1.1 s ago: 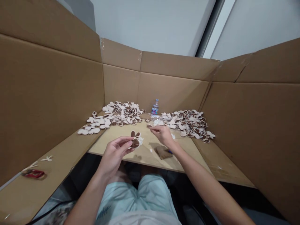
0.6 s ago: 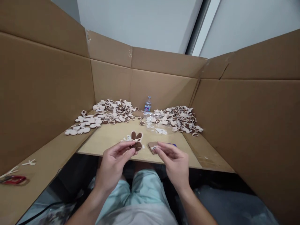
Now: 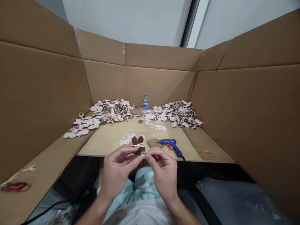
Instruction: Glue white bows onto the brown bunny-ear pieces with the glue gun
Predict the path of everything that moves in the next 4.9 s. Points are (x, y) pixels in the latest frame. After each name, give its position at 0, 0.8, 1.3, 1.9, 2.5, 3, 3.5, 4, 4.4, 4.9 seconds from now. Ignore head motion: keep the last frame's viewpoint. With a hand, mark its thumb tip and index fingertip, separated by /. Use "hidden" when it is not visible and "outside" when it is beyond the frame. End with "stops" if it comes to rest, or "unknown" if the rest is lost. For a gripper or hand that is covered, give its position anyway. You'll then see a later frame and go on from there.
blue hot glue gun: (171, 144) (171, 144) (171, 144) (171, 144) (171, 144) (171, 144) (171, 144) (171, 144) (171, 143) (175, 137)
brown bunny piece with white bow: (139, 145) (142, 151) (138, 147) (127, 139) (134, 141) (147, 151) (151, 140) (174, 100) hidden hidden
small white label: (144, 154) (143, 160) hidden hidden (134, 148) (142, 154) (147, 144) hidden hidden hidden
left hand: (141, 158)/(138, 150) (141, 158)/(137, 154) (141, 155)/(133, 152) (131, 147)/(124, 144) (134, 147)/(134, 144) (144, 153)/(147, 155) (149, 139)/(148, 138) (163, 114)/(159, 93) (130, 125)/(129, 124) (117, 123)/(115, 120)
right hand: (146, 155)/(147, 156) (146, 167)/(152, 149) (172, 149)/(170, 153) (175, 145)/(174, 139) (202, 134)/(204, 127) (194, 141)/(190, 138) (194, 137)/(191, 132) (190, 139)/(189, 133) (174, 149)/(178, 151) (176, 143)/(175, 145)

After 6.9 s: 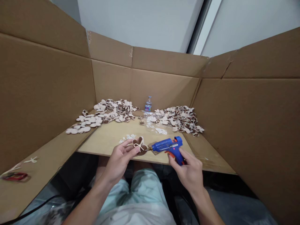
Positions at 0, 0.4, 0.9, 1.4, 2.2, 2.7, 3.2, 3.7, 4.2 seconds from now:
blue hot glue gun: (171, 146) (172, 146) (178, 141) (168, 146) stops
brown bunny piece with white bow: (140, 146) (140, 146) (138, 145) (138, 149) (119, 134) (131, 140) (140, 149) (144, 151) (150, 156)
small white label: hidden hidden hidden hidden hidden (148, 160) (158, 166) (163, 162) (155, 167)
left hand: (140, 148)/(140, 140) (140, 147)/(140, 141) (139, 147)/(139, 139) (137, 149)/(139, 141) (117, 136)/(116, 132) (129, 141)/(131, 139) (141, 151)/(141, 149) (145, 153)/(146, 149) (151, 163)/(152, 155)
right hand: (171, 154)/(173, 155) (172, 154)/(174, 152) (174, 149)/(175, 151) (168, 149)/(171, 149) (139, 162)/(140, 159) (148, 159)/(148, 157) (159, 164)/(160, 159) (164, 163)/(170, 160) (161, 171)/(164, 169)

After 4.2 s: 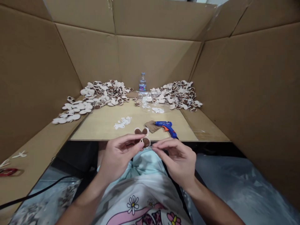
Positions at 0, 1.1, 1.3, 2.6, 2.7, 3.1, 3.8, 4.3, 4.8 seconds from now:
brown bunny piece with white bow: (143, 137) (147, 148) (146, 148) (154, 156) (155, 156) (155, 157) (147, 155) hidden hidden
small white label: (150, 147) (144, 157) (144, 158) (148, 161) (149, 162) (150, 163) (148, 163) hidden hidden
left hand: (144, 144)/(145, 136) (144, 153)/(146, 142) (146, 158)/(146, 145) (151, 153)/(159, 147) (152, 154)/(160, 147) (152, 154)/(159, 148) (146, 164)/(151, 140) (94, 111)/(90, 108) (86, 107)/(82, 105)
right hand: (156, 151)/(158, 149) (165, 145)/(163, 137) (162, 147)/(161, 138) (153, 167)/(153, 148) (153, 165)/(154, 149) (158, 157)/(154, 149) (152, 157)/(154, 156) (168, 131)/(169, 128) (168, 127)/(167, 128)

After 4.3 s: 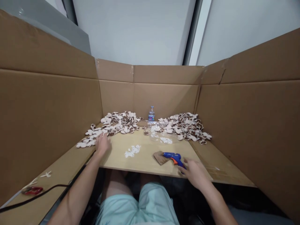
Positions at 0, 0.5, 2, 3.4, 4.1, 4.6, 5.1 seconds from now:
blue hot glue gun: (174, 157) (176, 152) (172, 154) (174, 156) (179, 151) (180, 158) (179, 159)
brown bunny piece with white bow: hidden (103, 133) (143, 156) (143, 157) (135, 150) (133, 151) (120, 146)
left hand: (113, 137)/(110, 134) (107, 133)/(105, 131) (143, 159)/(146, 156) (144, 162)/(146, 158) (134, 154)/(138, 153) (132, 153)/(135, 152) (120, 149)/(123, 146)
right hand: (179, 164)/(180, 161) (179, 160)/(178, 161) (173, 166)/(177, 162) (176, 167)/(177, 162) (178, 158)/(180, 160) (179, 162)/(185, 160) (136, 160)/(136, 158)

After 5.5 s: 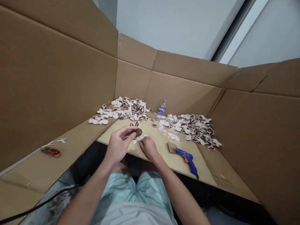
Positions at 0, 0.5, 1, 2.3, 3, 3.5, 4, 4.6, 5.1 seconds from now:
brown bunny piece with white bow: (136, 130) (138, 131) (149, 136) (160, 146) (159, 148) (156, 146) (147, 139) (157, 150) (155, 146)
small white label: hidden (146, 141) (160, 150) (164, 156) hidden hidden hidden (157, 158) (157, 153)
left hand: (138, 133)/(139, 129) (139, 134)/(141, 130) (149, 141)/(151, 137) (161, 157)/(165, 151) (163, 159)/(157, 154) (161, 155)/(153, 151) (153, 146)/(146, 143) (156, 149)/(155, 154) (151, 143)/(154, 148)
right hand: (140, 141)/(138, 143) (144, 140)/(145, 139) (162, 150)/(160, 149) (165, 157)/(168, 157) (165, 160)/(167, 153) (145, 177)/(142, 185) (279, 165)/(265, 171) (192, 155)/(181, 160) (257, 175)/(239, 172)

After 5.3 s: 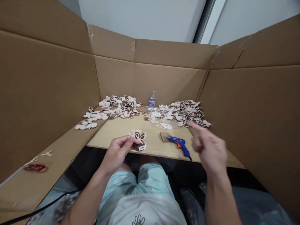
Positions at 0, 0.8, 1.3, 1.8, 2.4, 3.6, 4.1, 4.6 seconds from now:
brown bunny piece with white bow: (139, 141) (104, 120) (197, 89) hidden hidden hidden hidden hidden
left hand: (135, 138)/(139, 144) (106, 123)/(104, 120) (185, 121)/(191, 114) (179, 147)/(176, 144) (170, 139)/(166, 135) (160, 135)/(161, 137) (154, 139)/(170, 139) (163, 138)/(165, 126)
right hand: (198, 129)/(190, 122) (185, 141)/(184, 151) (188, 134)/(176, 139) (191, 138)/(165, 134) (190, 141)/(166, 136) (170, 161)/(178, 139) (179, 141)/(178, 139) unknown

